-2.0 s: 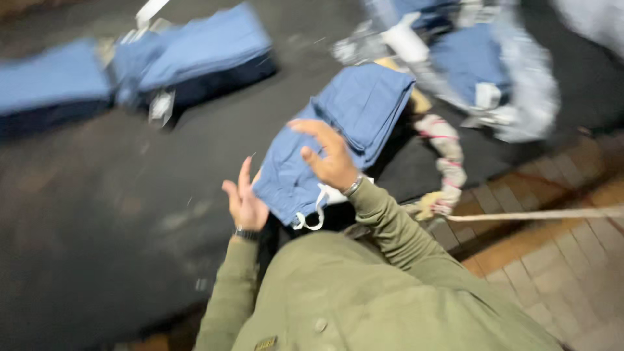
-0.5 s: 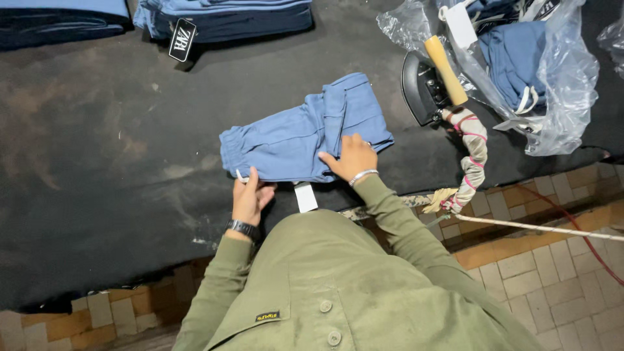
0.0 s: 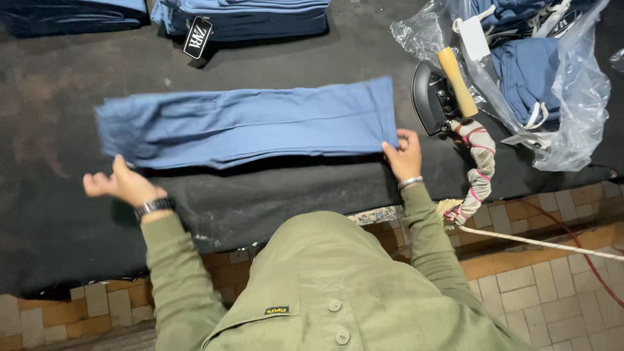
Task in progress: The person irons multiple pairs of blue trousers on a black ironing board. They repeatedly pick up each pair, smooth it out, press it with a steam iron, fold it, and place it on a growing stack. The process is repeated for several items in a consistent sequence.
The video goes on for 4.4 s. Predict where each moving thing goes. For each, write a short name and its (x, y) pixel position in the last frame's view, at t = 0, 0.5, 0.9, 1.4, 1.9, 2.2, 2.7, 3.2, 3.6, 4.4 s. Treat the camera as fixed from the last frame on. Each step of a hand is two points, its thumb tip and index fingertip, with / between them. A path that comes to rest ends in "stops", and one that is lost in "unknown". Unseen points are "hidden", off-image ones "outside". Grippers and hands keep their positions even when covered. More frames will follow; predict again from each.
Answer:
blue drawstring trousers: (252, 125) (255, 134) (255, 133) (260, 131) (258, 132) (257, 132) (265, 145) (263, 136) (273, 143) (270, 142)
left hand: (124, 160)/(100, 166) (227, 168)/(218, 164) (223, 173)/(214, 170) (221, 172)/(214, 170) (222, 170)/(213, 169) (221, 168)/(212, 169) (218, 186)/(209, 184) (211, 163)/(203, 162) (231, 183)/(222, 181) (229, 182)/(222, 183)
right hand: (385, 143)/(397, 133) (379, 146)/(389, 149) (385, 146)/(393, 150) (383, 146)/(394, 142) (376, 144)/(389, 146) (373, 140)/(385, 142) (390, 167)/(398, 171) (396, 112)/(408, 113) (402, 148)/(414, 150) (403, 149)/(413, 153)

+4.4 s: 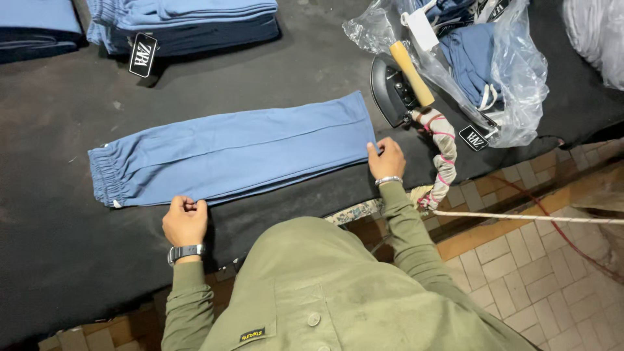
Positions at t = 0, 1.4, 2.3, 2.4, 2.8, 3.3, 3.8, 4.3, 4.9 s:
blue drawstring trousers: (236, 154) (132, 59) (205, 144) (205, 141) (236, 131) stops
steam iron with wooden handle: (398, 85) (398, 85) (398, 85) (398, 85) (398, 85) (398, 85) (381, 83) (338, 78) (327, 92)
left hand: (198, 201)/(190, 204) outside (253, 129)/(241, 107) (255, 136)/(240, 115) (259, 135)/(248, 105) (268, 137)/(260, 109) (317, 168)/(312, 143) (205, 149)/(196, 140) (122, 161)/(107, 164)
right hand: (369, 144)/(379, 147) (320, 48)/(327, 51) (281, 181)/(274, 176) (313, 137)/(313, 134) (339, 114)/(342, 105) (363, 91)/(381, 58) (397, 87)/(400, 70) (343, 75)/(355, 65) (328, 84)/(342, 75)

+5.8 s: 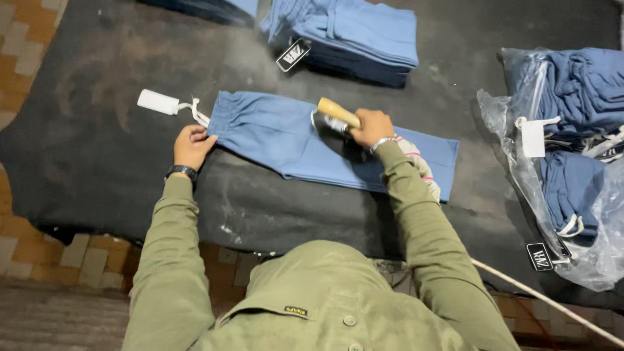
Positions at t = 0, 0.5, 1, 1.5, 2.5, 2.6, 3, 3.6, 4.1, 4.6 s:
blue drawstring trousers: (317, 146) (315, 154) (310, 152) (324, 144) (312, 145) (321, 142) (329, 149) (330, 134) (329, 138) (331, 139)
steam iron with wooden handle: (339, 125) (273, 116) (276, 99) (365, 133) (341, 148) (389, 152) (469, 170) (494, 177) stops
left hand: (222, 131)/(209, 120) (218, 125)/(211, 123) (207, 123)/(203, 124) (219, 133)/(210, 129) (209, 133)/(203, 128) (208, 133)/(200, 127) (260, 102)/(260, 80) (233, 99)/(233, 92) (230, 152)/(229, 142) (208, 119)/(201, 117)
right hand: (349, 126)/(357, 120) (287, 121)/(293, 110) (290, 107)/(296, 95) (369, 136)/(385, 132) (355, 157)/(358, 144) (395, 159)/(409, 149) (489, 168)/(500, 164) (452, 142)/(457, 134) (442, 189)/(443, 184) (441, 185)/(448, 190)

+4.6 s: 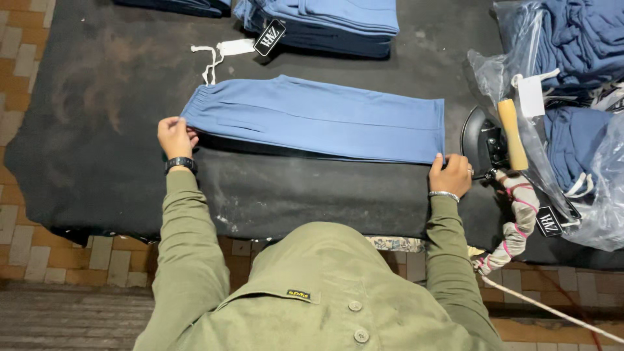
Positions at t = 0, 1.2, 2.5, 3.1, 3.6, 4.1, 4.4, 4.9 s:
blue drawstring trousers: (317, 119) (312, 117) (300, 123) (295, 124) (313, 113) (295, 132) (308, 120) (308, 120)
steam iron with wooden handle: (492, 139) (492, 139) (303, 85) (303, 103) (225, 105) (290, 111) (437, 125) (473, 124)
left hand: (190, 112)/(184, 110) (188, 109)/(181, 107) (191, 127)/(184, 118) (193, 126)/(186, 122) (185, 121)/(181, 120) (191, 132)/(186, 128) (186, 137)/(176, 130) (329, 154)/(324, 127)
right hand: (437, 154)/(445, 158) (494, 143)/(518, 145) (312, 85)/(324, 76) (314, 110)/(322, 99) (240, 110)/(245, 97) (311, 116)/(312, 109) (437, 129)/(453, 128) (495, 125)/(501, 120)

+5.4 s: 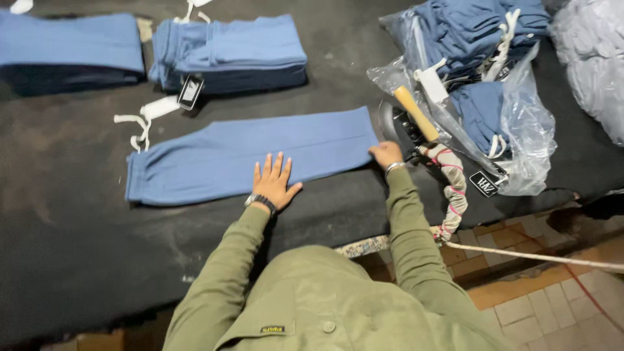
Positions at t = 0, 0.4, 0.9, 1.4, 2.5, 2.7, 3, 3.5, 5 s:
blue drawstring trousers: (253, 154) (220, 156) (209, 164) (208, 163) (241, 154) (319, 154) (267, 165) (265, 151) (219, 51)
left hand: (301, 185)/(289, 157) (239, 148)/(241, 145) (175, 191)/(159, 186) (170, 190)/(159, 185) (276, 151)/(273, 139) (283, 175)/(290, 159) (190, 178)/(187, 169) (203, 158)/(204, 163) (231, 183)/(225, 175)
right hand: (370, 139)/(380, 136) (279, 175)/(293, 146) (267, 194)/(262, 169) (244, 168)/(254, 141) (285, 156)/(263, 161) (323, 140)/(298, 137) (357, 140)/(345, 138) (327, 139)/(331, 121) (492, 147)/(513, 137)

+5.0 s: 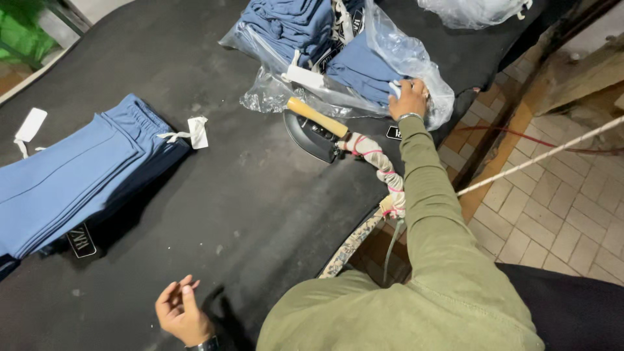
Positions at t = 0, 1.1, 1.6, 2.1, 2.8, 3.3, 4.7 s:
blue drawstring trousers: (369, 70) (363, 71) (314, 126) (236, 216) (205, 248) (177, 280) (178, 264)
left hand: (187, 287)/(176, 283) (201, 289)/(191, 285) (199, 280)/(190, 276) (203, 285)/(174, 278) (209, 300)/(180, 282) outside (173, 331)/(145, 332)
right hand: (387, 95)/(398, 77) (383, 85)/(397, 63) (292, 76)/(306, 53) (247, 283)/(226, 275) (260, 263)/(248, 241) (265, 245)/(258, 223) (293, 196)/(298, 185)

